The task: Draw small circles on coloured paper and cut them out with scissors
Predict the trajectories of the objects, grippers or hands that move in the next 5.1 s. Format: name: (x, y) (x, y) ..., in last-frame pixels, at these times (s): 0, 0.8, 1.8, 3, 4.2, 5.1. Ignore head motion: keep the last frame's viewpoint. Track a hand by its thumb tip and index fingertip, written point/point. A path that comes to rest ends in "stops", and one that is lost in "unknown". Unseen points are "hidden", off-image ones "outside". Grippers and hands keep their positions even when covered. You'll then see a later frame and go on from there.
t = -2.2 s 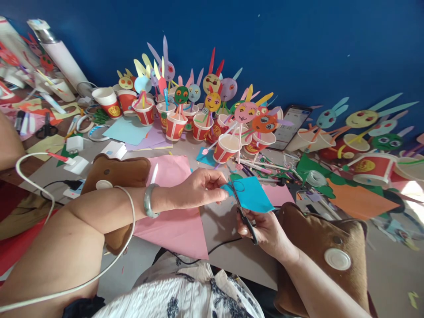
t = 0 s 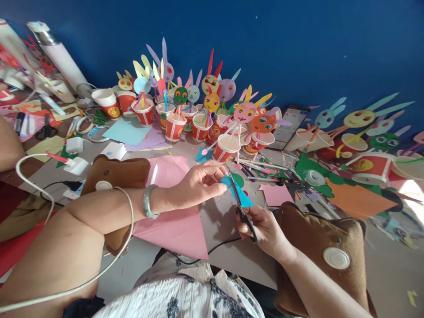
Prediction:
black-handled scissors: (240, 209) (241, 210) (242, 209) (243, 208) (266, 199) (281, 202)
small blue paper circle: hidden (227, 184) (227, 183) (227, 181) hidden (210, 213)
left hand: (228, 188)/(222, 188) (231, 192)/(224, 191) (228, 190)/(224, 190) (225, 183)/(222, 183) (227, 189)/(221, 190) (206, 209)/(202, 212)
right hand: (238, 226)/(241, 222) (240, 228)/(239, 220) (239, 227)/(243, 222) (240, 226)/(247, 224) (243, 211)/(253, 209) (251, 201)/(264, 202)

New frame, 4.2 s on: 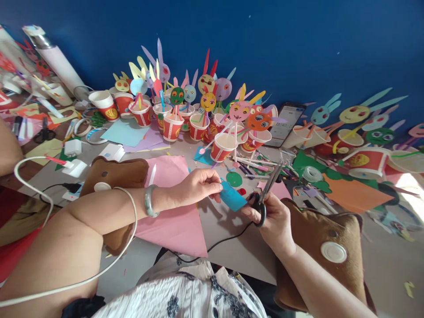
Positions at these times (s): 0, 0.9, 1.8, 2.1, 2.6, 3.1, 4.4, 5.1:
black-handled scissors: (263, 195) (278, 198) (280, 199) (268, 200) (267, 201) (263, 201) (240, 202) (241, 201)
bright blue paper piece: (233, 196) (236, 196) (237, 197) (232, 192) (229, 199) (226, 195) (222, 173) (223, 177)
left hand: (224, 187)/(219, 188) (205, 207)/(201, 210) (230, 205)/(219, 201) (223, 188)/(219, 189) (231, 202)/(222, 195) (224, 205)/(225, 203) (227, 183)/(226, 179) (228, 186)/(227, 183)
right hand: (241, 208)/(251, 206) (249, 199)/(261, 198) (251, 199)/(261, 200) (242, 204)/(251, 201) (242, 205)/(251, 203) (239, 205)/(249, 203) (234, 221)/(239, 213) (235, 217)/(239, 212)

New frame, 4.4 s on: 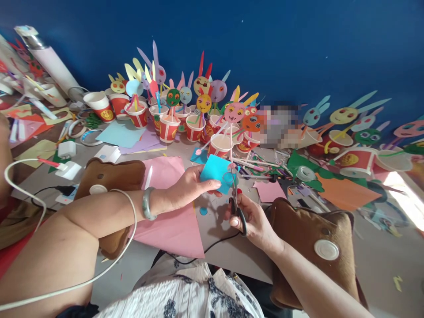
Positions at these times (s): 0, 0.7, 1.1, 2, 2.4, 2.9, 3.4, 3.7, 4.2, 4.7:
left hand: (223, 183)/(222, 179) (224, 186)/(223, 183) (227, 190)/(226, 189) (225, 191)/(223, 190) (225, 190)/(224, 187) (222, 188)/(225, 182) (222, 183)/(221, 180) (222, 180)/(215, 179) (221, 179)/(212, 175) (219, 182)/(210, 178)

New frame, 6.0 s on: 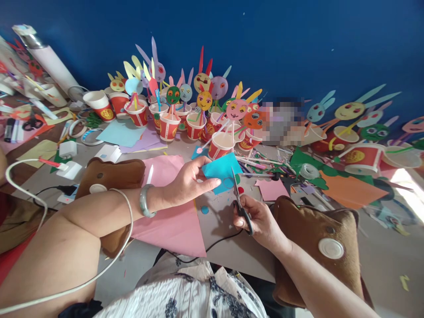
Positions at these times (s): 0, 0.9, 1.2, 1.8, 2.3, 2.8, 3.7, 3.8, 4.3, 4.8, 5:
left hand: (222, 181)/(214, 174) (227, 187)/(223, 178) (224, 183)/(219, 182) (223, 186)/(216, 190) (223, 188)/(215, 190) (223, 189)/(216, 189) (222, 188)/(216, 190) (222, 188)/(216, 189) (222, 188)/(217, 190) (220, 183)/(214, 185) (220, 183)/(213, 185)

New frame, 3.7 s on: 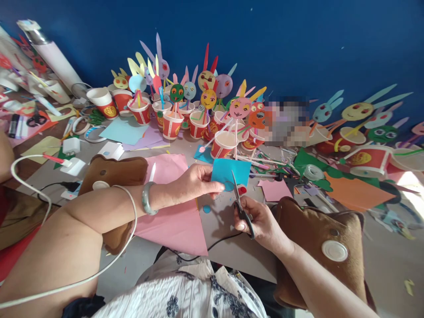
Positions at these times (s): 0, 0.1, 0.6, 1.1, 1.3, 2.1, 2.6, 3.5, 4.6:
bright blue paper piece: (231, 173) (231, 173) (231, 172) (233, 171) (233, 172) (233, 175) (233, 175) (234, 175) (239, 177)

